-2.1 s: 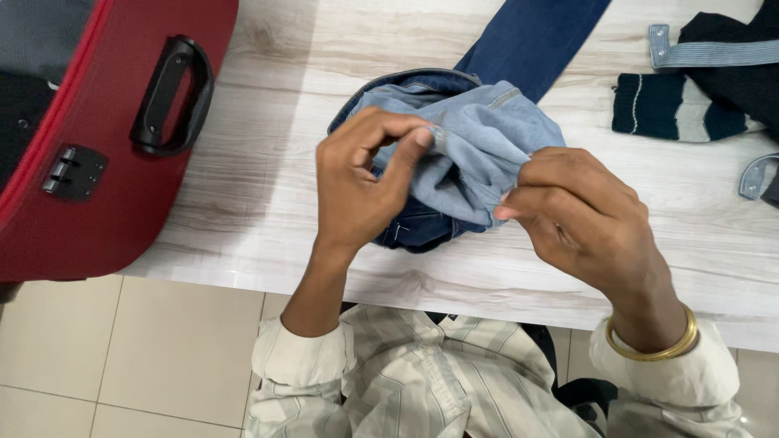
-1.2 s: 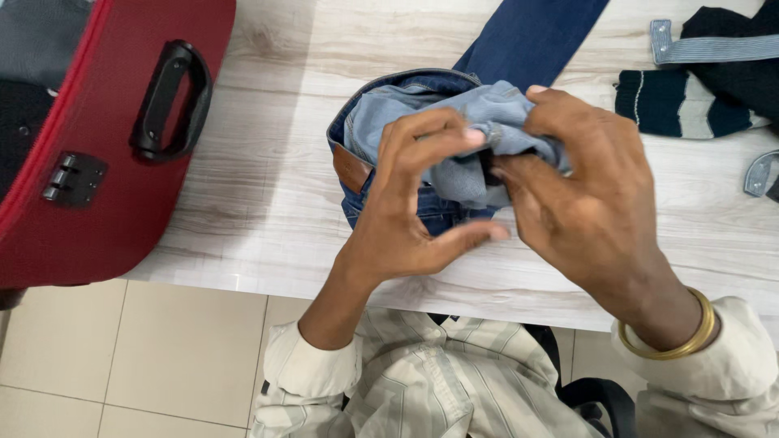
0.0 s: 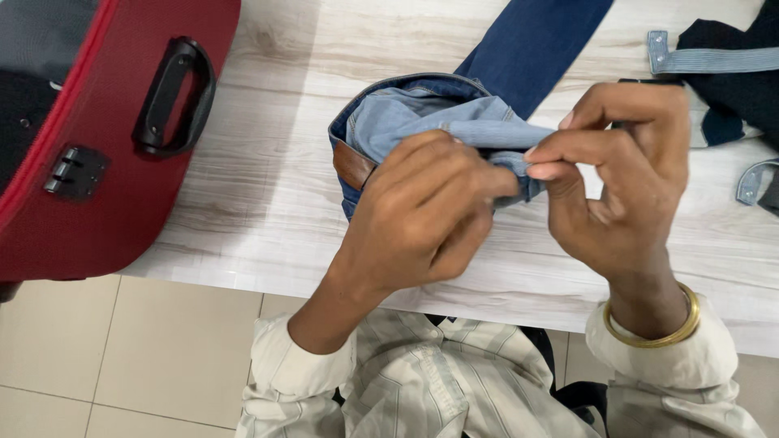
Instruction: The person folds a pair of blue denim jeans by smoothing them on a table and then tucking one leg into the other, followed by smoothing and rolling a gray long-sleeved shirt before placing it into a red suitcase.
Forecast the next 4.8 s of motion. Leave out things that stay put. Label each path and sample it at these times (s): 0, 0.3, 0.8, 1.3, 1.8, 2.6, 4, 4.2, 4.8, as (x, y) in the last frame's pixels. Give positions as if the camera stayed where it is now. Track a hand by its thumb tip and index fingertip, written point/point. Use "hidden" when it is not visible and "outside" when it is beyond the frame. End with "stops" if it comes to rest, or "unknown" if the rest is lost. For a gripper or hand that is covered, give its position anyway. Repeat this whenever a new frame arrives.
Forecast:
blue denim jeans: (450, 128) (465, 146) (465, 155) (467, 160) (462, 157) (451, 155) (464, 125) (467, 104) (466, 96)
left hand: (481, 208)/(506, 195) (465, 167)/(471, 130) (466, 194)/(461, 133) (464, 147)/(466, 146) (495, 179)/(484, 144) (390, 145)/(390, 146) (457, 156)/(453, 85) (456, 142)/(453, 74) (478, 80)/(488, 48)
right hand: (530, 150)/(545, 153) (528, 156)/(539, 154) (489, 167)/(497, 142) (500, 187)/(486, 147) (529, 161)/(517, 158) (533, 166)/(539, 167) (583, 88)/(598, 75) (670, 17)/(693, 3) (513, 90)/(504, 83)

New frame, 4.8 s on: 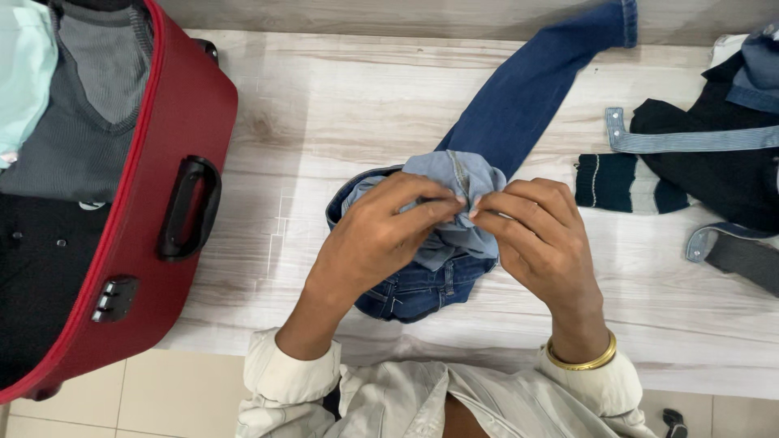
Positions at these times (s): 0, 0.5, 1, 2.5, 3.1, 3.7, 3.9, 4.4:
blue denim jeans: (444, 231) (439, 243) (431, 265) (432, 233) (415, 223) (439, 236) (433, 236) (431, 223)
left hand: (454, 222)/(461, 204) (434, 225)/(431, 216) (401, 258)/(399, 251) (427, 243)/(427, 248) (493, 296)/(452, 201) (418, 215)/(430, 170) (413, 207)/(415, 176) (502, 296)/(477, 253)
right hand: (485, 217)/(477, 219) (467, 280)/(484, 249) (473, 297)/(478, 293) (504, 238)/(512, 232) (465, 259)/(472, 233) (538, 260)/(549, 268) (617, 267)/(594, 281) (496, 256)/(503, 252)

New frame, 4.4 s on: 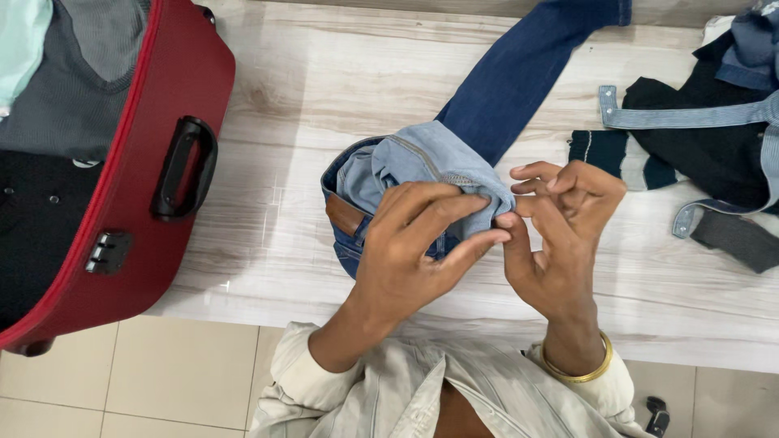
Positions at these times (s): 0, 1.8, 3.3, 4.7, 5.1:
blue denim jeans: (432, 176) hidden (453, 161) (448, 240) (462, 242)
left hand: (501, 245)/(477, 199) (344, 248)/(335, 282) (396, 179)/(355, 182) (399, 189)/(403, 228) (390, 149)/(385, 180)

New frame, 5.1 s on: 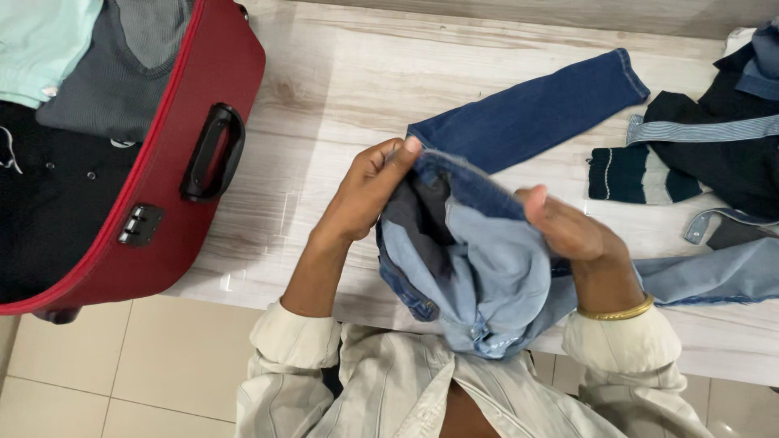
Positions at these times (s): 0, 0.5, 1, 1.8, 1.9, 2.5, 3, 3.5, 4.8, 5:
blue denim jeans: (481, 237) (465, 191) (449, 186) (450, 192) (451, 193) (439, 195) (436, 196) (467, 146) (441, 170) (462, 174)
left hand: (416, 144)/(408, 174) (392, 173)/(402, 146) (309, 146)/(321, 154) (432, 267)/(427, 262) (434, 261)/(424, 255) (412, 218)/(399, 145) (418, 178)/(412, 169) (366, 151)/(353, 148) (381, 131)/(392, 154) (341, 128)/(363, 147)
right hand: (529, 203)/(515, 217) (477, 208)/(480, 186) (458, 237)/(457, 236) (463, 177)/(514, 125) (466, 168)/(514, 123) (438, 197)/(435, 155) (438, 173)/(432, 166) (566, 115)/(575, 109) (459, 171)/(462, 163) (509, 151)/(520, 146)

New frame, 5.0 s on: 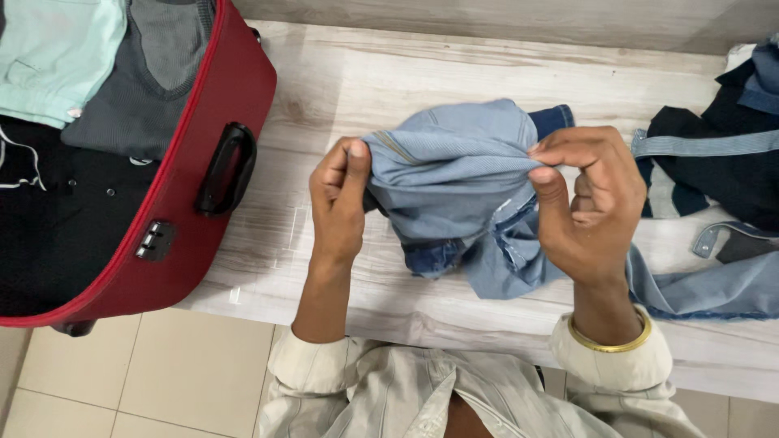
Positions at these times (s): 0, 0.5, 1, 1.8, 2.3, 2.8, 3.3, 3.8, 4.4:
blue denim jeans: (469, 189) (464, 220) (471, 193) (464, 207) (497, 229) (529, 216) (483, 184) (469, 195) (460, 199)
left hand: (352, 144)/(373, 162) (410, 180)/(401, 160) (436, 220)/(447, 203) (441, 251)/(447, 254) (485, 267)/(473, 257) (447, 213)/(435, 160) (458, 190)/(440, 162) (418, 147)/(424, 165) (422, 145)/(423, 121)
right hand: (514, 168)/(524, 163) (494, 206)/(455, 173) (470, 228)/(453, 218) (477, 232)/(473, 223) (498, 193)/(508, 196) (636, 125)/(651, 124) (560, 106)/(571, 98) (497, 173)/(515, 177) (494, 175)/(497, 181)

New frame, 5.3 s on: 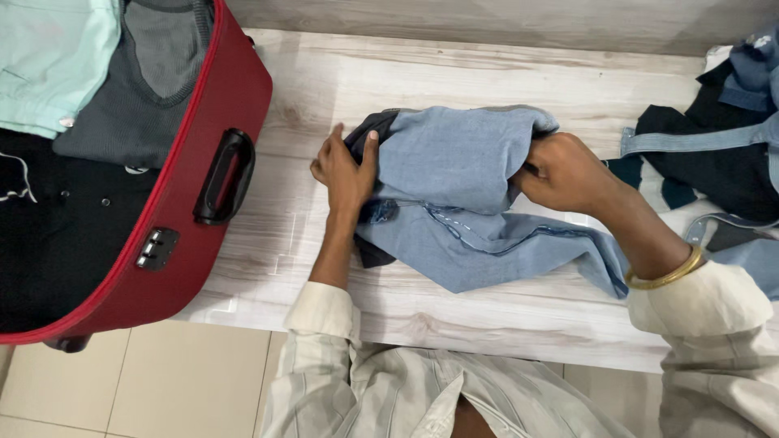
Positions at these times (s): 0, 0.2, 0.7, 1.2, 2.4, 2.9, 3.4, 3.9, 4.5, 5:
blue denim jeans: (463, 201) (475, 201) (500, 197) (501, 225) (477, 227) (494, 213) (458, 216) (442, 220) (458, 214) (486, 228)
left hand: (372, 132)/(341, 126) (352, 97)/(354, 124) (335, 107)/(320, 119) (515, 191)/(518, 160) (509, 187)/(518, 168) (494, 133)/(494, 125) (455, 136)/(453, 121) (420, 173)/(414, 154) (385, 157)/(392, 146) (425, 173)/(433, 153)
right hand: (521, 177)/(522, 174) (543, 178)/(540, 172) outside/(741, 199) (591, 175)/(594, 178) (531, 224)/(552, 227) (565, 233)/(563, 227) (528, 220)/(490, 197) (505, 265)/(499, 262) (591, 249)/(577, 233) (656, 220)/(654, 219)

